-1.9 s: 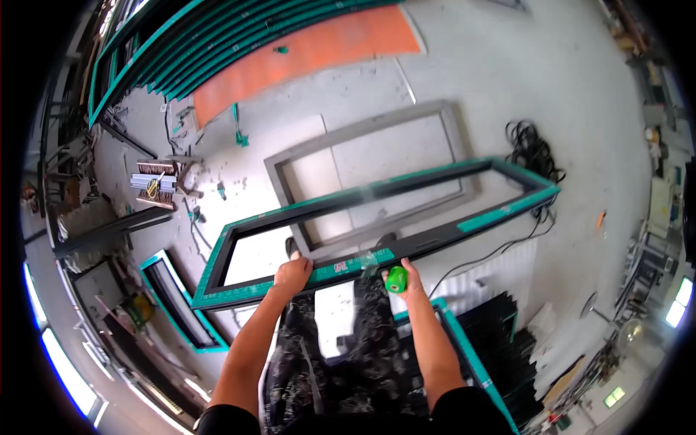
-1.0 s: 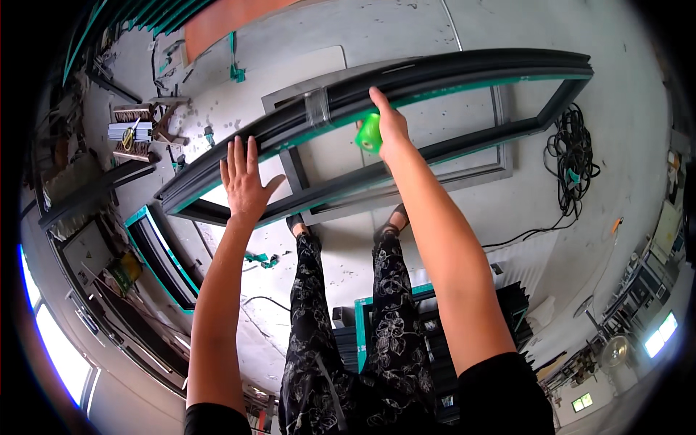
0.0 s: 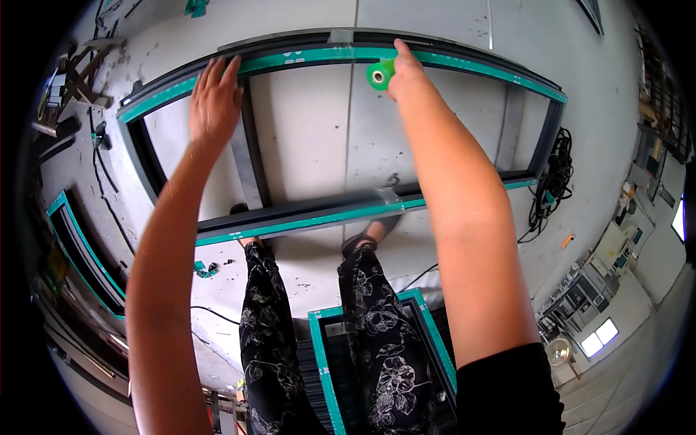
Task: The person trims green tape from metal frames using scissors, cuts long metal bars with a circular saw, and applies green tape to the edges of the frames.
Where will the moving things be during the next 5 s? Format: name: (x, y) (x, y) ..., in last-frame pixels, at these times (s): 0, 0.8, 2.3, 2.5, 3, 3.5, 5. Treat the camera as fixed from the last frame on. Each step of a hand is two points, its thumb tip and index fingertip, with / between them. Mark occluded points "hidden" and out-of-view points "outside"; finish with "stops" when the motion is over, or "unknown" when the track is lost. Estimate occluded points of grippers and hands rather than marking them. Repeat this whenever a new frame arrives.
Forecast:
long black window frame with green tape: (343, 136) (453, 115) stops
green tape roll: (380, 75) (398, 315) (617, 219) hidden hidden hidden hidden
left hand: (233, 87)/(236, 55) (301, 388)/(282, 370) unknown
right hand: (396, 40)/(395, 63) (379, 292)/(387, 293) (607, 132)/(591, 143) unknown

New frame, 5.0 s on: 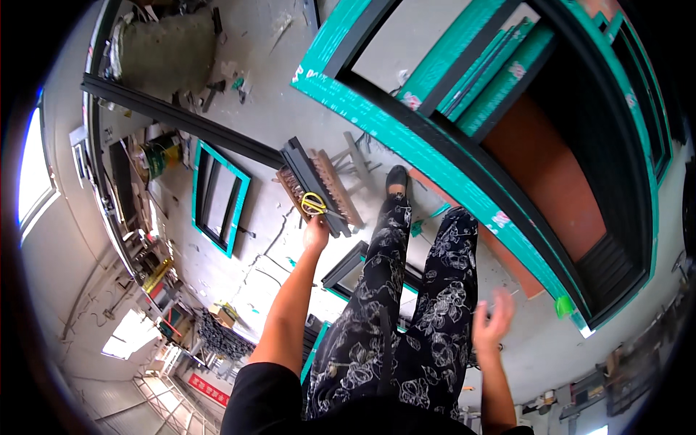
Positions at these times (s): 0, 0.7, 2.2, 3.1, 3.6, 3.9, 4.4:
yellow-handled scissors: (318, 207) hidden (662, 162) (656, 165) (658, 166) (659, 169) (655, 201)
long black window frame with green tape: (511, 120) (511, 120) (518, 170) (487, 192) (497, 192) (500, 187) (497, 183)
strip of green protective tape: hidden hidden (662, 184) (662, 184) (660, 184) (665, 194) (662, 201)
left hand: (325, 223)/(324, 222) (309, 217)/(309, 213) (644, 143)/(647, 144) (629, 155)/(635, 141) (631, 155)/(634, 140) (634, 167)/(635, 154) (639, 182)/(637, 168)
right hand: (483, 304)/(495, 292) (408, 277)/(413, 269) (659, 172)/(668, 174) (655, 169)/(664, 172) (657, 170)/(666, 172) (655, 176)/(666, 179) (654, 203)/(659, 203)

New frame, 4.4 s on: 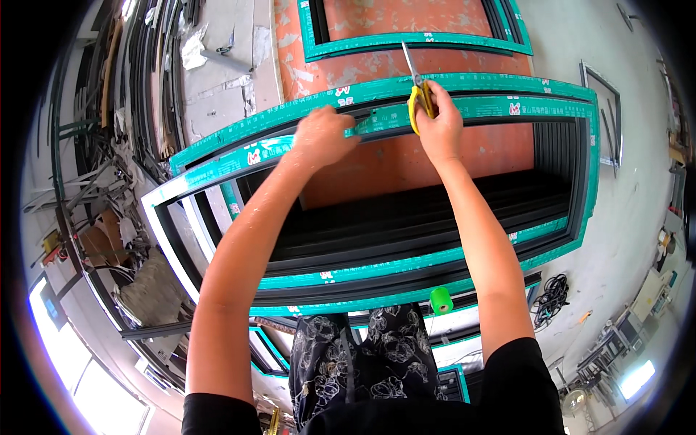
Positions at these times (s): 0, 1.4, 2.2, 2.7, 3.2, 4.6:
yellow-handled scissors: (418, 92) (305, 206) (318, 224) (242, 235) (234, 234) (234, 234)
long black window frame with green tape: (381, 204) (372, 204) (372, 204) (372, 204) (372, 204) (358, 187)
strip of green protective tape: (364, 124) (213, 153) (278, 269) (278, 306) hidden hidden
left hand: (355, 138)/(346, 127) (184, 154)/(200, 156) (294, 283)/(291, 278) (288, 324)/(282, 317) (274, 339)/(262, 334) (253, 286)/(263, 289)
right hand: (413, 100)/(426, 84) (316, 201)/(293, 206) (325, 233)/(330, 212) (253, 231)/(259, 219) (296, 278)/(289, 258) (405, 281)/(403, 270)

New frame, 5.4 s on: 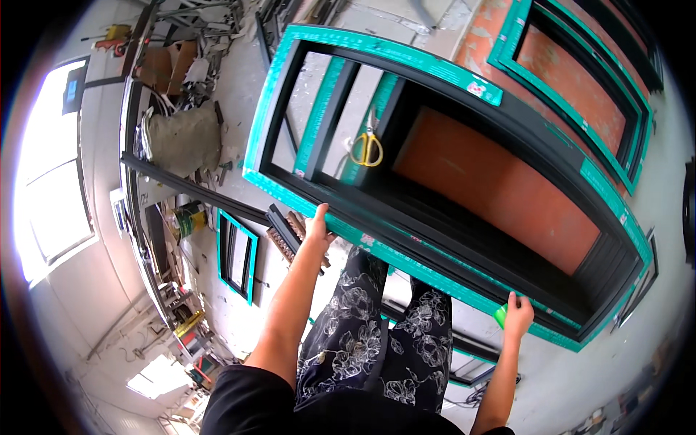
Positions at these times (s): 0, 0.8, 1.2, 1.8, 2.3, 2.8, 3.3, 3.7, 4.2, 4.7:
green tape roll: (501, 316) (347, 146) (369, 143) (391, 145) (308, 149) (313, 141) stops
long black window frame with green tape: (451, 185) (517, 165) (553, 152) (570, 157) (514, 177) stops
long dark metal bar: hidden hidden (221, 207) (219, 210) (179, 247) (132, 216) hidden hidden (125, 122) (509, 312)
long dark metal bar: hidden hidden (223, 204) (221, 208) (183, 250) (138, 215) hidden hidden hidden hidden
left hand: (325, 204)/(327, 210) (253, 219)/(257, 221) (224, 205)/(222, 213) (221, 204)/(219, 211) (176, 237)/(179, 242) (129, 220)/(133, 210) unknown
right hand: (513, 293)/(513, 305) (362, 153)/(364, 127) (377, 151)/(380, 118) (397, 153)/(399, 120) (311, 141)/(316, 107) (213, 256)/(216, 235) unknown

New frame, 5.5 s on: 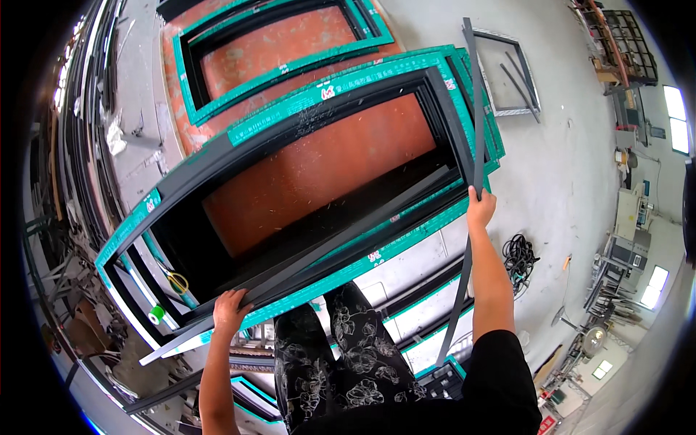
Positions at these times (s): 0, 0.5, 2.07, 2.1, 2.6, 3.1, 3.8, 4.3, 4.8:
long dark metal bar: (294, 266) (301, 278) (260, 289) (260, 291) (251, 302) (246, 304) stops
long dark metal bar: (477, 196) (470, 190) (414, 233) stops
left hand: (251, 307)/(245, 292) (254, 315)/(250, 301) (270, 316)/(249, 286) (263, 324)/(238, 289) (234, 332)/(218, 305) (235, 331)/(216, 304) (208, 320)/(207, 315) (205, 320)/(200, 312) (206, 320)/(206, 313)
right hand: (470, 188)/(479, 189) (453, 191)/(469, 182) (359, 252)/(358, 240) (359, 252)/(359, 240) (365, 252)/(365, 240) (331, 273)/(331, 253) (332, 270)/(332, 251) (337, 272)/(333, 252) (327, 267)/(323, 252)

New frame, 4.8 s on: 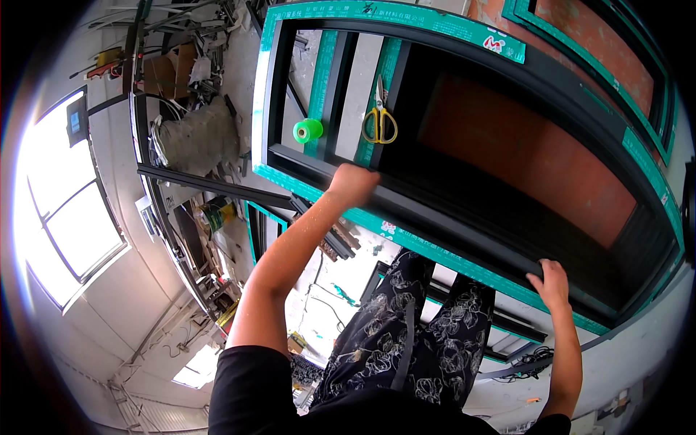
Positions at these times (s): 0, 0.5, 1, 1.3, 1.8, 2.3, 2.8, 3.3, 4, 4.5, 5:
long dark metal bar: (430, 217) (452, 239) (471, 287) (426, 309) (200, 254) (132, 293) (96, 237) (102, 188) (107, 159) (102, 127) (105, 120)
long dark metal bar: (598, 340) (598, 344) (597, 347) (582, 340) (602, 380) (141, 312) (92, 217) (97, 185) (98, 160) (92, 126) (96, 121)
left hand: (363, 189)/(370, 181) (350, 212)/(355, 199) (408, 308)/(400, 281) (392, 333)/(380, 309) (218, 287)/(212, 283) (126, 302)/(127, 286) (92, 242)/(96, 227) (100, 195)/(102, 180) (103, 164)/(105, 152) (98, 131)/(101, 121) (102, 124)/(105, 115)
right hand: (531, 276)/(542, 262) (518, 275)/(532, 269) (596, 336)/(599, 347) (574, 333)/(569, 339) (597, 345)/(612, 352) (227, 282)/(203, 235) (123, 205)/(118, 183) (118, 178)/(114, 166) (117, 144)/(113, 138) (109, 103)/(106, 100) (112, 95)/(109, 93)

